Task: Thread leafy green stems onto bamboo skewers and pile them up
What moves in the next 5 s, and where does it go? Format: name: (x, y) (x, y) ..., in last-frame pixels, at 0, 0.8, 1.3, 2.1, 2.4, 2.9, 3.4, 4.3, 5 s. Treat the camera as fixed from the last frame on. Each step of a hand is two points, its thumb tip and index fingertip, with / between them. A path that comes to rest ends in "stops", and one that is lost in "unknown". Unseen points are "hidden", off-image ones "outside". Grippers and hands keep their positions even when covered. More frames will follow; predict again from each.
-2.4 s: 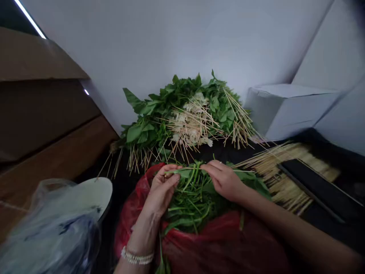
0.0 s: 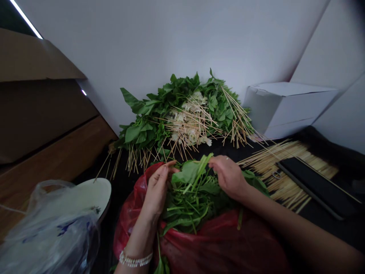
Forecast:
bamboo skewer with leafy greens: (204, 162) (224, 154) (222, 153) (201, 166) (191, 173) (192, 171) (193, 169) (192, 172) (191, 175)
leafy green stem: hidden (181, 186) (185, 176) (174, 173) (178, 174) (177, 173) (178, 173) (185, 177) (185, 178)
left hand: (170, 167)/(175, 163) (187, 189)/(185, 191) (185, 179)/(182, 176) (177, 170)/(179, 166) (181, 175)/(180, 165) (179, 173)/(179, 167) (180, 173)/(178, 168) (184, 175)/(185, 173) (190, 179)/(191, 179)
right hand: (216, 167)/(206, 165) (225, 152)/(221, 154) (225, 153)/(220, 154) (212, 169)/(203, 168) (207, 174)/(196, 171) (207, 174)/(196, 169) (207, 173)/(196, 168) (207, 175)/(196, 171) (207, 177)/(196, 174)

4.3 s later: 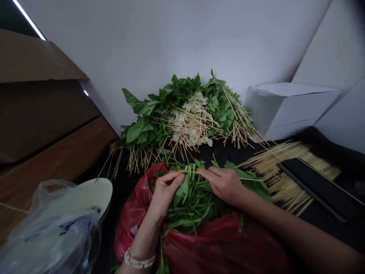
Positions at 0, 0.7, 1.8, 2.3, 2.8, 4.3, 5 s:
bamboo skewer with leafy greens: (193, 173) (192, 175) (209, 157) (197, 169) (195, 171) stops
leafy green stem: hidden hidden (183, 179) (178, 170) (181, 172) (174, 174) (174, 173)
left hand: (185, 175)/(185, 174) (191, 179)/(192, 179) (182, 180)/(185, 181) (181, 174)/(182, 166) (183, 175)/(182, 171) (177, 172)/(177, 166) (177, 171)/(174, 167)
right hand: (208, 176)/(197, 171) (208, 177)/(196, 174) (218, 161)/(212, 162) (210, 170)/(202, 171) (209, 172)/(200, 171) stops

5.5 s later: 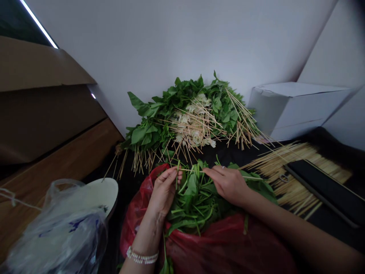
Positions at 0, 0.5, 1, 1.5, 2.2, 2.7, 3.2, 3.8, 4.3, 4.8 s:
bamboo skewer with leafy greens: (197, 171) (197, 171) (196, 174) (226, 145) (224, 149) (213, 160) (196, 172) (196, 172) (194, 175) (188, 169)
leafy green stem: hidden hidden hidden hidden (189, 180) (176, 173) (176, 171) (178, 171) (186, 175) hidden
left hand: (180, 172)/(179, 167) (179, 172)/(177, 167) (186, 175)/(184, 173) (194, 182)/(194, 179) (192, 180)/(192, 175) (175, 169)/(176, 164) (178, 173)/(175, 167) (180, 174)/(176, 169) (187, 177)/(183, 174) (189, 177)/(188, 172)
right hand: (213, 174)/(203, 171) (213, 174)/(203, 171) (212, 177)/(202, 173) (234, 150)/(228, 152) (230, 153)/(225, 157) (223, 167)/(215, 165) (214, 175)/(203, 172) (213, 175)/(203, 172) (213, 177)/(202, 173) (215, 172)/(205, 168)

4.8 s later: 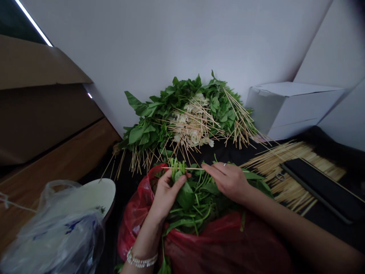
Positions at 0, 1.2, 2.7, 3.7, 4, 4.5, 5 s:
bamboo skewer with leafy greens: (185, 169) (213, 142) (188, 167) (187, 167) (188, 168) (190, 164) (239, 135)
right hand: (213, 171)/(203, 168) (226, 157)/(220, 158) (212, 172)/(203, 168) (213, 172)/(203, 168) (213, 173)/(203, 169) (216, 168)/(207, 168) (241, 146)/(234, 148)

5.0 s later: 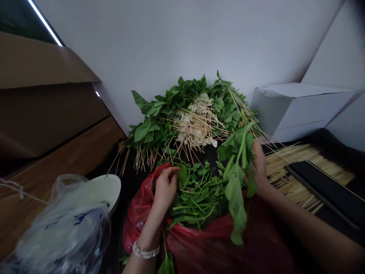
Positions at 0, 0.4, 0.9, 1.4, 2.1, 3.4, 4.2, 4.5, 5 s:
bamboo skewer with leafy greens: (244, 135) (240, 134) (236, 132) (232, 131) (233, 130) (237, 129) (199, 158) (197, 159) (196, 161)
red plastic bag of greens: (202, 228) (202, 227) (207, 231) (202, 231) hidden (196, 221) stops
leafy green stem: hidden hidden hidden hidden hidden (203, 182) (184, 159) (183, 160) (182, 161)
left hand: (178, 176)/(181, 170) (172, 172)/(173, 169) (199, 206)/(202, 193) (212, 205)/(213, 185) unknown
right hand: (246, 147)/(239, 148) (244, 147)/(237, 147) (243, 145)/(237, 147) (243, 144)/(236, 147) (245, 143)/(238, 145) (246, 141)/(239, 144) (220, 164)/(214, 166) (220, 166)/(212, 167) (220, 168)/(211, 166)

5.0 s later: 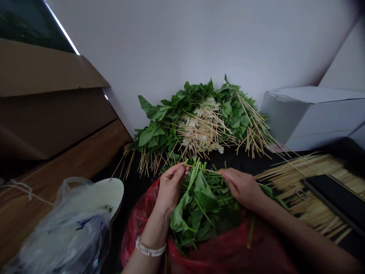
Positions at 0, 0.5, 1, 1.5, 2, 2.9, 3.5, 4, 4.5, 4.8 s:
bamboo skewer with leafy greens: (201, 168) (200, 167) (200, 168) (202, 170) (240, 142) (237, 142) (234, 145) (202, 169) stops
left hand: (185, 167)/(184, 163) (184, 167)/(181, 162) (186, 167)/(183, 163) (190, 171)/(188, 169) (203, 181)/(199, 180) (199, 178)/(198, 175) (185, 166)/(184, 162) (187, 167)/(185, 161) (186, 167)/(184, 165) (186, 166)/(185, 164)
right hand: (227, 177)/(217, 174) (227, 178)/(216, 174) (226, 178)/(216, 174) (228, 176)/(218, 174) (250, 154)/(244, 157) (248, 154)/(242, 157) (244, 159)/(237, 163) (226, 176)/(220, 177) stops

